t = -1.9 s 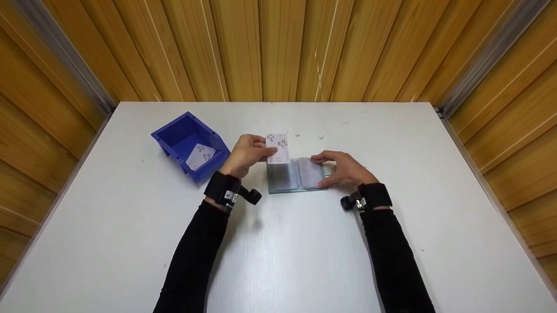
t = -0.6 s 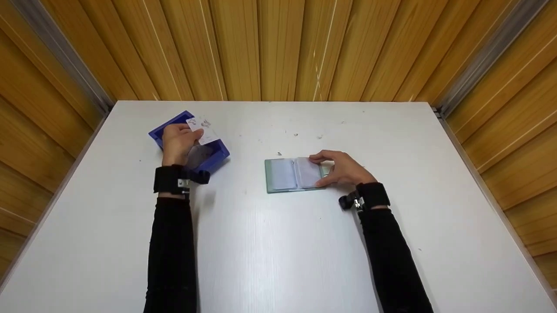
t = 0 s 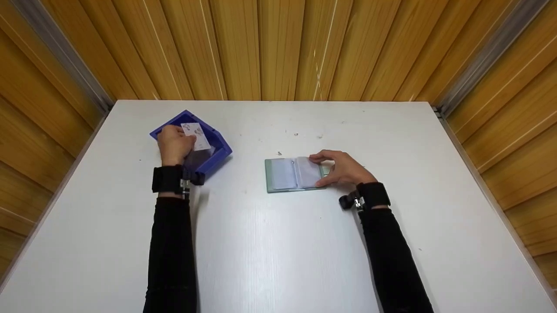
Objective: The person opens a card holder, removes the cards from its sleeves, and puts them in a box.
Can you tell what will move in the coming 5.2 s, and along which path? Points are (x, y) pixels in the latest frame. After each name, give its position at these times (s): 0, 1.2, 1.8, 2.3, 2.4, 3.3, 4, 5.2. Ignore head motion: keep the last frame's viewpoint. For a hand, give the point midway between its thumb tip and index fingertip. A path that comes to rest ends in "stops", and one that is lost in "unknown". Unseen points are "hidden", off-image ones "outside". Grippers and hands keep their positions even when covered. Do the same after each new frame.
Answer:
white patterned card: (196, 136) hidden hidden (197, 158) stops
left hand: (196, 138) (202, 152) (200, 145) (260, 147) (273, 158) (285, 171) (283, 152) (282, 178)
right hand: (318, 176) (317, 176) (317, 176) (317, 176) (317, 176) (315, 168) (297, 170) (315, 174)

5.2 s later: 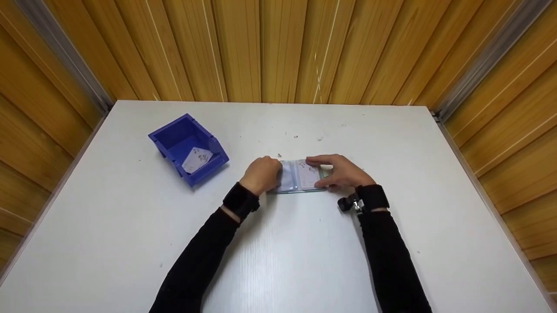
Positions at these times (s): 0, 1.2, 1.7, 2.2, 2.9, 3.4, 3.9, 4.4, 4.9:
white patterned card: (309, 174) (310, 173) (310, 174) (303, 173) (277, 153) (236, 131) (180, 130) (186, 148) (202, 155)
left hand: (282, 180) (309, 168) (308, 172) (299, 171) (274, 152) (234, 131) (174, 129) (184, 146) (195, 150)

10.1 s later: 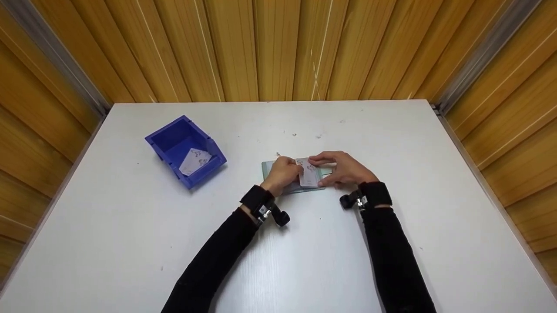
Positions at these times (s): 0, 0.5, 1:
white patterned card: (307, 172) (307, 173) (295, 172)
left hand: (307, 171) (307, 171) (294, 172)

